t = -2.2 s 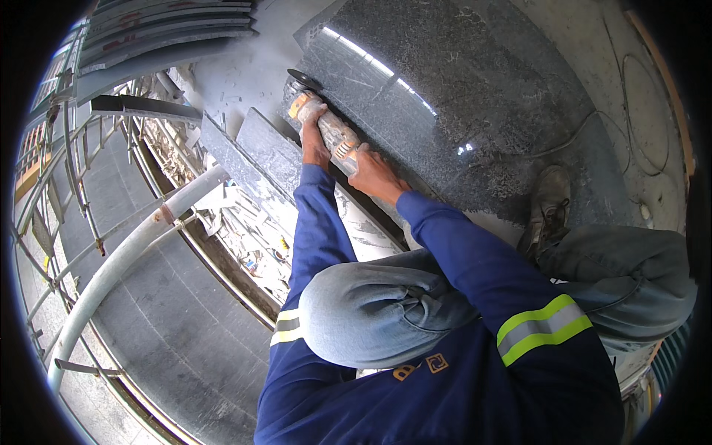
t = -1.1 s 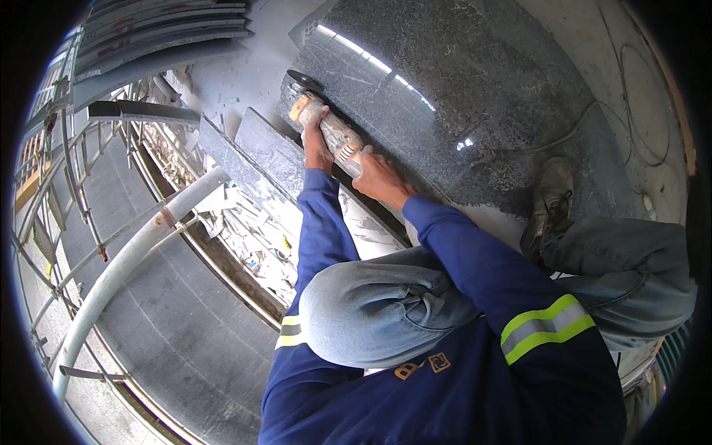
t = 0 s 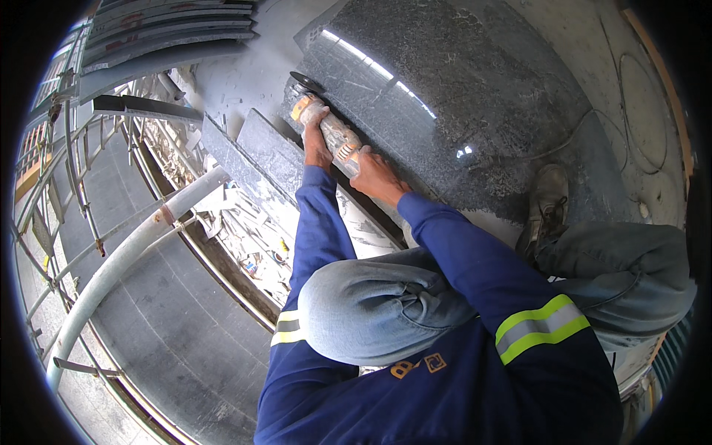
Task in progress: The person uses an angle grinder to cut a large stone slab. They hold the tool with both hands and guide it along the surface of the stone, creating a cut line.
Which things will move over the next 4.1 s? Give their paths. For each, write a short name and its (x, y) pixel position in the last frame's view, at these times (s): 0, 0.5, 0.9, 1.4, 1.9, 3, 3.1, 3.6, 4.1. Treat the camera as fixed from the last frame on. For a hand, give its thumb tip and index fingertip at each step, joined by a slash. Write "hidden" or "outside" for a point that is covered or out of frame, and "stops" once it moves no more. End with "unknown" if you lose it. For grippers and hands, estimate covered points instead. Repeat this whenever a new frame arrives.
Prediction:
left hand: (326, 110)/(330, 113) (336, 121)/(339, 123) (330, 114)/(335, 118) (328, 111)/(333, 114) (329, 112)/(334, 115) (327, 112)/(331, 115) (325, 109)/(329, 112) (331, 116)/(335, 118) (325, 109)/(328, 111)
right hand: (361, 176)/(367, 152) (368, 191)/(380, 163) (363, 184)/(373, 159) (361, 179)/(372, 154) (362, 181)/(372, 157) (364, 181)/(371, 155) (361, 178)/(368, 153) (365, 188)/(374, 164) (359, 179)/(370, 154)

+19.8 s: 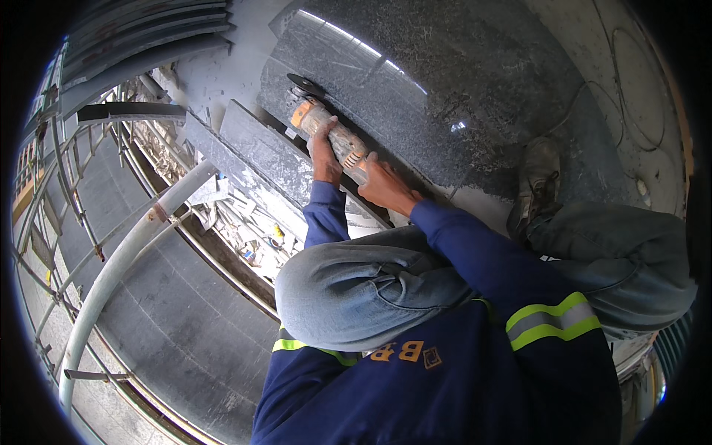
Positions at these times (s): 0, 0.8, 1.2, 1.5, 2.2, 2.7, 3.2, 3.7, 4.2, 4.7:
orange and gray angle grinder: (327, 130) (333, 136) (334, 136) (341, 145) (340, 140) (347, 146) (334, 143) (260, 158) (271, 183) (294, 199)
left hand: (334, 120)/(335, 120) (341, 126)/(342, 126) (341, 128)/(342, 126) (347, 137)/(349, 134) (346, 132)/(347, 131) (351, 138)/(353, 136) (340, 133)/(340, 130) (260, 149)/(269, 140) (242, 182)/(252, 168) (280, 181)/(286, 176)
right hand: (368, 184)/(376, 156) (375, 191)/(382, 163) (375, 192)/(381, 172) (382, 203)/(390, 176) (380, 197)/(387, 171) (385, 203)/(393, 177) (378, 196)/(385, 172) (339, 199)/(341, 162) (359, 200)/(345, 166) (373, 216)/(362, 188)

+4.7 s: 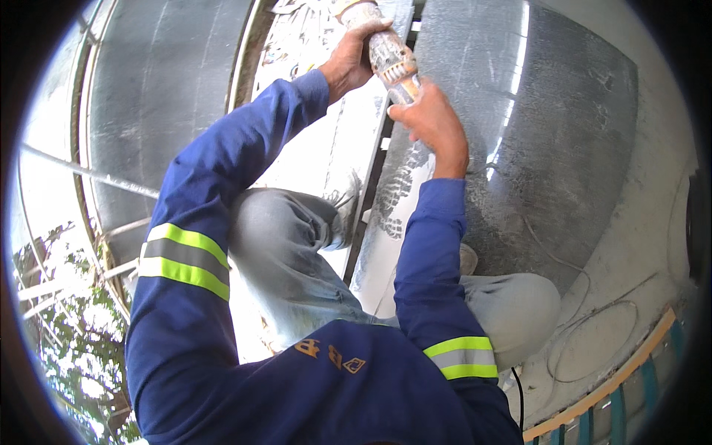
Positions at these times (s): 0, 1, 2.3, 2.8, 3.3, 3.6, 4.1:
orange and gray angle grinder: (379, 41) (433, 67) (435, 67) (434, 68) (437, 62) (435, 65) (432, 71)
left hand: (391, 24)/(395, 29) (443, 68)/(446, 71) (447, 65)/(449, 67) (446, 69)/(447, 70) (450, 63)/(450, 65) (447, 65)/(448, 67) (446, 71)/(445, 74)
right hand: (398, 110)/(414, 94) (411, 122)/(432, 121) (409, 116)/(430, 116) (409, 121)/(428, 119) (410, 110)/(431, 111) (408, 113)/(429, 114) (405, 122)/(426, 122)

